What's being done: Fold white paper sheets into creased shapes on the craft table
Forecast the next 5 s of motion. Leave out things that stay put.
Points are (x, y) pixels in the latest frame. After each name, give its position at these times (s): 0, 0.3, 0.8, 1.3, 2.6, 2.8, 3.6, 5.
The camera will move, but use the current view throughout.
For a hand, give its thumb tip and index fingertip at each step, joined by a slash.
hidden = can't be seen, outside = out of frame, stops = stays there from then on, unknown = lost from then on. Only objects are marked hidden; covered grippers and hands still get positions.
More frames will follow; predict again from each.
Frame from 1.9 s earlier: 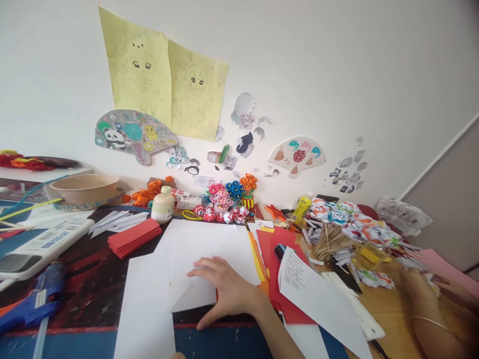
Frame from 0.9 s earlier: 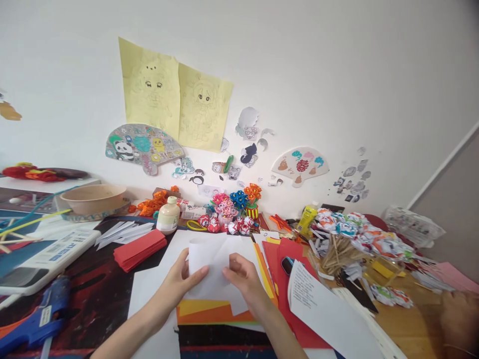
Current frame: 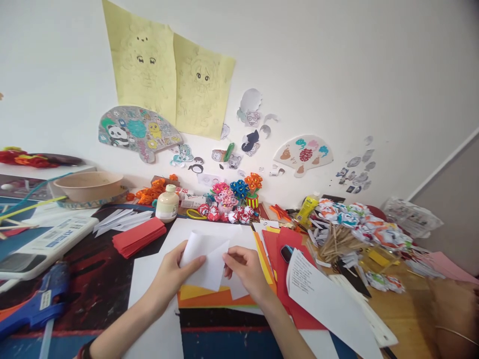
creased white paper sheet: (206, 261) (206, 262) (203, 267) (202, 268) (204, 271) (203, 273) (206, 265) (217, 250)
left hand: (207, 254)/(207, 248) (207, 255)/(207, 249) (204, 247)/(203, 247) (195, 244)/(191, 253) (190, 241)/(190, 254) (189, 241)/(188, 255) (193, 245)/(186, 261) (200, 251)/(192, 264)
right hand: (225, 254)/(224, 262) (225, 254)/(223, 263) (224, 257)/(224, 265) (223, 258)/(224, 268) (225, 260)/(227, 272) (225, 260)/(227, 272) (229, 255)/(230, 267) (239, 246)/(238, 257)

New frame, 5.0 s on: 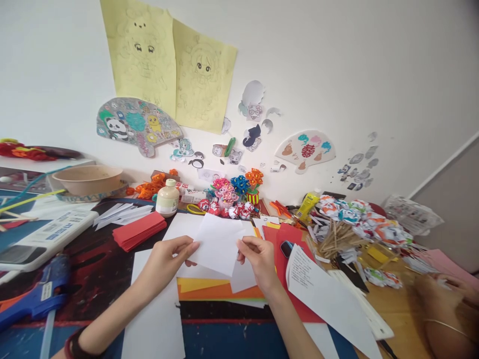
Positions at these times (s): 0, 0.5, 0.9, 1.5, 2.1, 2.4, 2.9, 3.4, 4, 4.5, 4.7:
creased white paper sheet: (217, 244) (211, 250) (215, 299) (218, 290) (207, 312) (210, 317) (200, 294) (199, 270) (200, 274) (206, 275) (205, 272)
left hand: (200, 245)/(192, 258) (192, 239)/(191, 249) (206, 264)/(199, 280) (194, 260)/(192, 270) (208, 260)/(203, 274) (211, 262)/(208, 276) (199, 246)/(193, 258) (190, 235)/(190, 248) (193, 239)/(192, 251) (198, 243)/(198, 254) (196, 241)/(195, 254)
right hand: (239, 241)/(239, 251) (230, 258)/(229, 258) (223, 254)/(223, 261) (229, 251)/(229, 258) (218, 272)/(215, 281) (223, 273)/(224, 281) (237, 269)/(235, 278) (229, 256)/(225, 250) (228, 262)/(221, 259) (227, 259)/(221, 242) (229, 255)/(223, 241)

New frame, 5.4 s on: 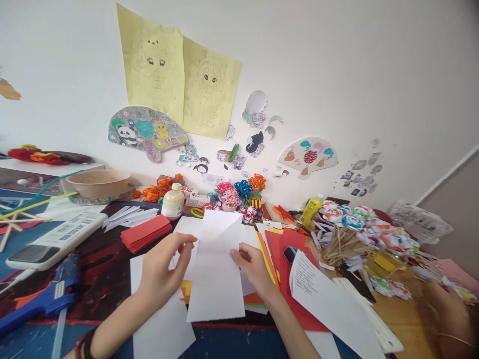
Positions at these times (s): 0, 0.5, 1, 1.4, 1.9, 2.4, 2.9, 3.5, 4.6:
creased white paper sheet: (217, 265) (215, 269) (211, 269) (215, 297) (216, 313) (219, 290) (209, 316) (196, 274) (205, 275)
left hand: (191, 247)/(196, 241) (215, 271)/(221, 244) (206, 248)/(208, 253) (216, 260)/(214, 267) (215, 273)/(211, 285) (205, 252)/(197, 267) (217, 263)/(211, 277) (196, 237)/(192, 249) (198, 241)/(196, 253)
right hand: (233, 251)/(245, 262) (230, 254)/(224, 254) (242, 245)/(239, 250) (228, 256)/(230, 270) (221, 266)/(221, 277) (236, 256)/(240, 267) (223, 276)/(223, 283) (230, 256)/(227, 264) (231, 263)/(227, 247)

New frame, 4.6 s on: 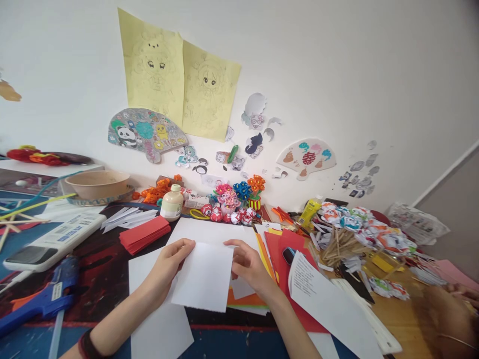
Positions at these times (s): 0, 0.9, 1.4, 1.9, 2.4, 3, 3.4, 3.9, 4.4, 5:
creased white paper sheet: (204, 276) (221, 307) (223, 309) (223, 315) (222, 319) (215, 326) (215, 324) (216, 320) (217, 277) (216, 269)
left hand: (197, 242)/(195, 254) (201, 261)/(210, 254) (204, 272)/(221, 257) (213, 275)/(214, 278) (213, 276)/(215, 283) (215, 279)/(213, 291) (216, 276)/(212, 288) (217, 272)/(215, 284) (205, 254)/(200, 258) (200, 251)/(194, 262)
right hand: (230, 264)/(226, 247) (221, 279)/(237, 284) (222, 281)/(233, 284) (220, 280)/(218, 287) (219, 279)/(218, 289) (219, 283)/(221, 294) (218, 281)/(218, 291) (221, 276)/(220, 289) (235, 257)/(232, 260) (235, 253)/(233, 238)

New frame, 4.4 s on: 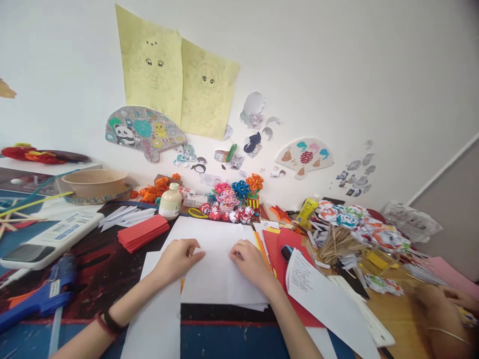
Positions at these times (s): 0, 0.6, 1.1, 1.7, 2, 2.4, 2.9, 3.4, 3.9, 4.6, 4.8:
left hand: (204, 251)/(198, 256) (199, 249)/(192, 259) (199, 251)/(191, 264) (199, 256)/(184, 265) (196, 259)/(184, 270) (195, 260)/(183, 270) (195, 262)/(182, 271) (194, 263)/(181, 271) (197, 262)/(180, 270) (196, 270)/(178, 275) (196, 271)/(178, 276)
right hand: (233, 255)/(231, 258) (233, 250)/(231, 236) (234, 251)/(231, 237) (237, 251)/(233, 247) (233, 254)/(234, 262) (233, 254)/(234, 261) (234, 254)/(235, 261) (233, 254)/(234, 260) (234, 256)/(235, 262) stops

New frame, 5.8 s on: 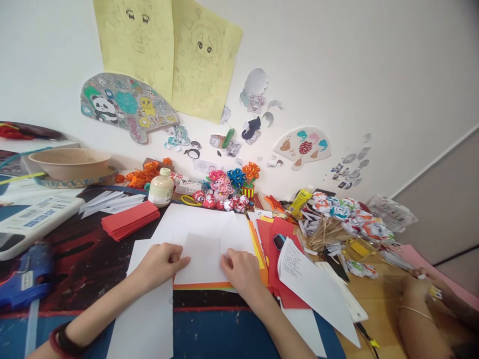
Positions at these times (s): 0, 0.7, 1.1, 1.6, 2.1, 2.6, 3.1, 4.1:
creased white paper sheet: (204, 258) (203, 258) (201, 259) (200, 261) (197, 260) (195, 241) (181, 236) (171, 217)
white paper piece: hidden hidden hidden hidden (235, 261) (233, 257) (239, 264) (223, 253)
left hand: (190, 257)/(170, 263) (189, 259)/(170, 265) (188, 260)/(169, 268) (190, 264)/(169, 270) (186, 263)/(164, 268) (181, 246)/(167, 259) (170, 232)/(157, 248) (153, 220)/(147, 236)
right hand: (226, 256)/(232, 265) (227, 257)/(232, 263) (227, 257)/(231, 263) (226, 264)/(233, 270) (227, 265)/(233, 271) (242, 253)/(237, 252) (226, 246)/(225, 245) (237, 247)/(237, 228)

